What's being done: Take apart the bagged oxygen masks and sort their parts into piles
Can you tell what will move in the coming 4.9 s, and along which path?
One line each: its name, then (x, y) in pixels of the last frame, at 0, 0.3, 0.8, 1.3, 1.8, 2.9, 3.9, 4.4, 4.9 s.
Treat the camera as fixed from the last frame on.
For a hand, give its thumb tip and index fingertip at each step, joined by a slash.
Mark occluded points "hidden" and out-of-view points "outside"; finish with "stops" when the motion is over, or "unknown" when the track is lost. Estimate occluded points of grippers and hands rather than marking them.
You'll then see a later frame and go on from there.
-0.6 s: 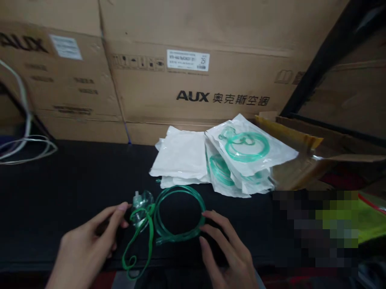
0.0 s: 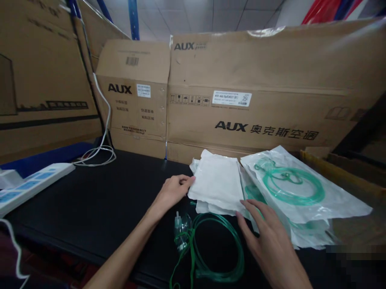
white plastic mask bag: (217, 180) (213, 175) (158, 172) (149, 178) (170, 178) (174, 173) stops
coiled green oxygen tubing: (218, 247) (218, 247) (218, 247) (218, 247) (218, 247) (218, 247) (218, 247) (215, 246) (227, 251)
left hand: (193, 180)/(192, 186) (195, 171)/(197, 178) (144, 165)/(144, 170) (161, 176)/(156, 169) (175, 184)/(176, 175) (194, 176)/(189, 169) (180, 206)/(177, 194) (206, 212)/(207, 201) (211, 237)/(208, 222)
right hand: (239, 218)/(240, 204) (241, 214)/(233, 202) (218, 204)/(212, 192) (184, 189)/(185, 190) (202, 186)/(206, 189) (201, 190)/(204, 192) (208, 280)/(207, 278) (216, 279)/(212, 282) (211, 275)/(206, 273)

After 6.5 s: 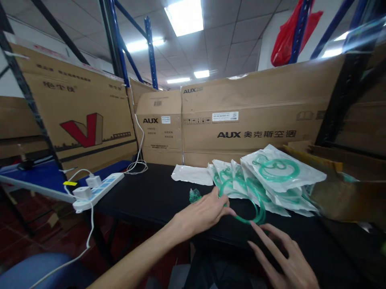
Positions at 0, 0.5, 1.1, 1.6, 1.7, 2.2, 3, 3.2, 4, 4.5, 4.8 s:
coiled green oxygen tubing: (242, 201) (161, 164) (167, 170) stops
clear green oxygen mask: (195, 196) (195, 196) (195, 196) (201, 189) (204, 188) (214, 189) (216, 202) (218, 203) (224, 207) (220, 207) (219, 207)
green elastic strap: (198, 215) (198, 215) (198, 215) (195, 210) (195, 200) (211, 194) (208, 206) (207, 206) (205, 198) (207, 210) (204, 216)
left hand: (232, 211)/(227, 209) (162, 170)/(159, 171) (167, 178)/(165, 177) (200, 199)/(201, 188) (202, 195)/(203, 184) (211, 196)/(212, 195) (211, 204)/(209, 213) (207, 202)/(205, 211) (204, 196)/(204, 200) (215, 212)/(211, 219) (212, 214)/(207, 223)
right hand: (260, 253)/(244, 239) (199, 182)/(197, 182) (200, 184)/(198, 185) (197, 191)/(201, 191) (202, 191)/(207, 188) (215, 189)/(217, 186) (214, 212)/(209, 202) (217, 214)/(215, 205) (220, 217)/(220, 206) (218, 217)/(215, 203) (219, 214)/(214, 201)

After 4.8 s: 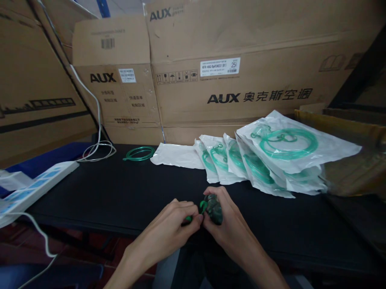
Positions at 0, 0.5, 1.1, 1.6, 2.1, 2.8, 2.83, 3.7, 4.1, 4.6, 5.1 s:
clear green oxygen mask: (213, 209) (222, 200) (219, 209) (210, 210) (218, 194) (218, 204) (219, 205) (219, 202) (218, 201) (218, 200) (221, 208)
green elastic strap: (190, 218) (185, 243) (129, 205) (101, 186) stops
left hand: (202, 217)/(194, 231) (195, 246)/(185, 257) (113, 177)/(109, 184) (182, 206)/(182, 201) (209, 195)/(210, 198) (198, 193)/(202, 200) (193, 192)/(197, 197) (151, 181)/(153, 182) (205, 193)/(208, 198) (207, 202)/(210, 200) (208, 206)/(212, 203)
right hand: (211, 213)/(204, 196) (215, 200)/(216, 186) (207, 212)/(212, 188) (215, 202)/(211, 189) (226, 193)/(220, 182) (215, 206)/(211, 197) (215, 205)/(212, 197) (215, 204)/(211, 197) (217, 205)/(213, 196) (215, 205)/(212, 189) (214, 209)/(209, 197)

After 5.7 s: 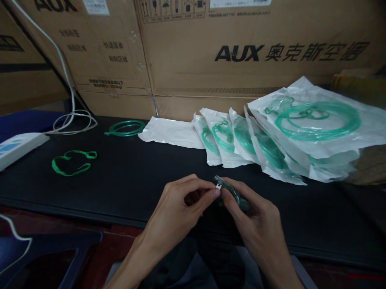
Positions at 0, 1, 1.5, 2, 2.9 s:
clear green oxygen mask: (231, 196) (228, 198) (223, 203) (224, 198) (216, 194)
small metal nose clip: (219, 187) (220, 187) (215, 194) (208, 194) (112, 175)
left hand: (218, 191)/(220, 193) (215, 192)/(221, 179) (213, 207)/(224, 188) (207, 203)/(216, 188) (118, 181)/(120, 171)
right hand: (223, 191)/(214, 182) (223, 188)/(211, 190) (217, 181)/(210, 196) (212, 199)/(211, 203) (210, 199)/(207, 186)

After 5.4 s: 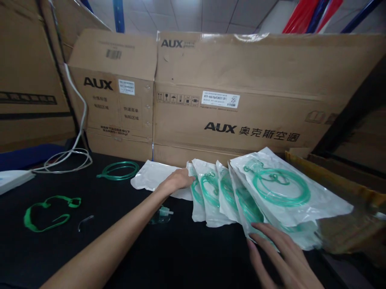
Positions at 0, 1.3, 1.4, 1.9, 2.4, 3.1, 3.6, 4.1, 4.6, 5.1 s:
white plastic mask bag: (197, 193) (196, 196) (199, 192) (205, 183) (162, 157) (158, 214) (194, 221) (222, 225) (222, 233) (164, 179)
oxygen mask with green strap and tubing: (197, 192) (197, 192) (200, 189) (206, 184) (161, 155) (157, 206) (198, 217) (224, 221) (227, 245) (263, 283)
left hand: (195, 177)/(191, 177) (196, 182)/(192, 188) (198, 182)/(193, 186) (206, 176)/(203, 176) (146, 141)/(149, 146) (126, 192)/(136, 190) (162, 197)/(169, 185) (190, 206)/(194, 193) (181, 193)/(183, 226) (147, 177)/(145, 177)

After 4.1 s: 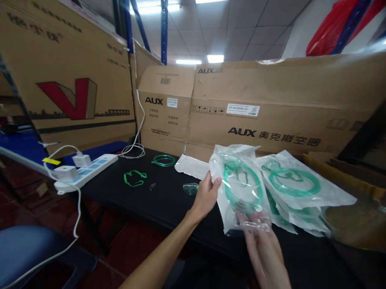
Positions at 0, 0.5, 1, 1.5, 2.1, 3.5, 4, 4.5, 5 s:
white plastic mask bag: (241, 189) (242, 193) (198, 166) (193, 168) (201, 169) stops
oxygen mask with green strap and tubing: (242, 185) (244, 196) (266, 226) (266, 227) (264, 227) (220, 214) (231, 219) (229, 221) (227, 225)
left hand: (220, 179)/(222, 174) (214, 172)/(215, 191) (186, 164)/(184, 165) (205, 173)/(204, 167) (204, 170)/(203, 165) (157, 183)/(161, 184) (203, 203)/(206, 194) (214, 209)/(218, 193) (222, 201)/(223, 198)
right hand: (254, 212)/(251, 203) (251, 199)/(245, 190) (291, 224)/(274, 219) (288, 226)/(278, 235) (285, 225)/(278, 236) (236, 201)/(236, 214) (240, 209)/(239, 211) (235, 207)/(229, 198) (225, 200)/(218, 199)

